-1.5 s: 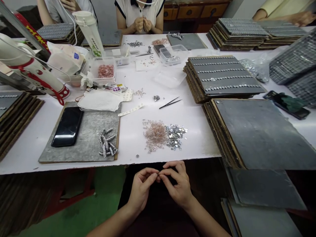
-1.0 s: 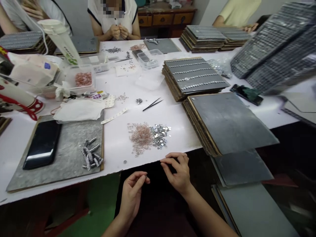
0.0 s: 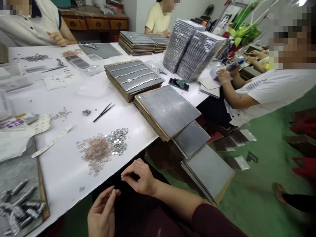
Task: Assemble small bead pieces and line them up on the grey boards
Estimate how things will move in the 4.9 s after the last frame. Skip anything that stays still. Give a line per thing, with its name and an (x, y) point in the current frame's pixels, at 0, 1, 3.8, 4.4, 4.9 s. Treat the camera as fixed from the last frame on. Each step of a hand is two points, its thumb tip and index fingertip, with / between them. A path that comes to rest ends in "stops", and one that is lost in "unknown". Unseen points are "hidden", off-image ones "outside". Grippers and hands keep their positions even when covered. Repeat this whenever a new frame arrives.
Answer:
small silver bead piece: (115, 190) (112, 194) (131, 99) stops
small silver bead piece: hidden hidden hidden (95, 177) (94, 186)
left hand: (115, 194)/(111, 188) (115, 195)/(116, 190) (85, 188)/(86, 184) (95, 186)/(91, 180) (96, 200)/(96, 197)
right hand: (122, 178)/(122, 176) (115, 193)/(118, 193) (134, 107)/(134, 104) (101, 187)/(95, 178) (103, 196)/(95, 185)

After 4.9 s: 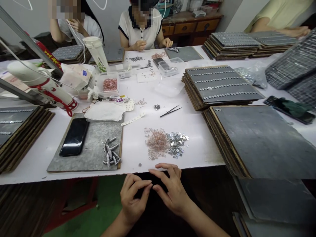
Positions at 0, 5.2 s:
small silver bead piece: (150, 170) (179, 153)
left hand: (148, 183)/(150, 181) (108, 167)/(106, 168)
right hand: (155, 184)/(151, 170) (182, 152)/(184, 151)

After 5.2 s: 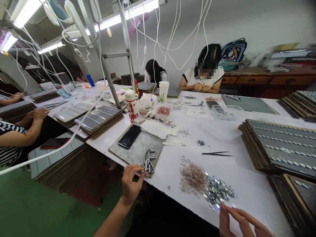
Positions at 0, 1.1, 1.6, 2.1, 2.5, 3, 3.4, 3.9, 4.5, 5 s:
small silver bead piece: (221, 205) (221, 205) (221, 205) (220, 218) (191, 228) (188, 227) (188, 227) (187, 227) (190, 235) (187, 230)
left hand: (145, 171)/(144, 170) (144, 171)/(143, 174) (141, 176)/(141, 179) outside (186, 223)/(189, 225) (186, 227)/(188, 222) (185, 225)/(188, 223) (186, 229)/(188, 221) (188, 233)/(189, 230) (185, 231)/(188, 226)
right hand: (226, 205)/(229, 207) (226, 204)/(227, 207) (226, 205)/(227, 207) (224, 221)/(223, 222) (200, 231)/(197, 231) (195, 232)/(191, 232) (194, 232)/(191, 230) (215, 227)/(215, 216) outside (188, 232)/outside

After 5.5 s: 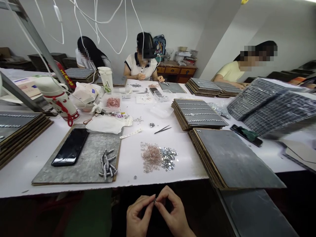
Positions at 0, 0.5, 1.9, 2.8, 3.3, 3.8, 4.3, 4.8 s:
small silver bead piece: (155, 200) (154, 200) (152, 197) (151, 199) (176, 170) (206, 129) (203, 130) (201, 131)
left hand: (154, 202)/(156, 198) (152, 202)/(156, 197) (149, 202)/(150, 191) (149, 196)/(148, 190) (143, 197)/(149, 194) unknown
right hand: (156, 200)/(159, 205) (155, 201)/(157, 204) (155, 197)/(154, 198) (152, 198)/(152, 200) (178, 169)/(177, 171) (204, 128)/(205, 126) (202, 129)/(204, 130) (168, 178)/(162, 170)

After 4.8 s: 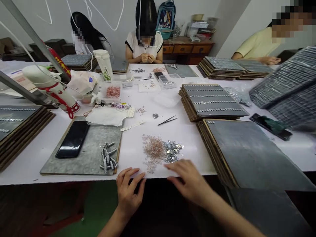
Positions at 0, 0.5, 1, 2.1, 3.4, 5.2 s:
small translucent pink ring: hidden hidden hidden (150, 163) (156, 196) (176, 158)
left hand: (141, 177)/(145, 174) (143, 178)/(146, 173) (140, 180)/(144, 178) (139, 179)/(144, 179) (148, 193)/(150, 189) unknown
right hand: (171, 174)/(165, 165) (152, 183)/(152, 167) (155, 180)/(152, 167) (151, 179)/(150, 165) (159, 197)/(158, 199) (175, 158)/(178, 158)

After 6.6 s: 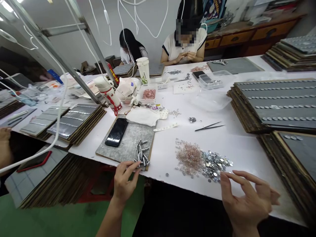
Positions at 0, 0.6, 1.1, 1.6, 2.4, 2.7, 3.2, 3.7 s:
left hand: (137, 168)/(140, 163) (137, 164)/(137, 165) (136, 167)/(139, 166) (134, 166)/(136, 165) (137, 166)/(136, 163) (137, 168)/(136, 167) (136, 167)/(135, 169) (134, 172)/(134, 175)

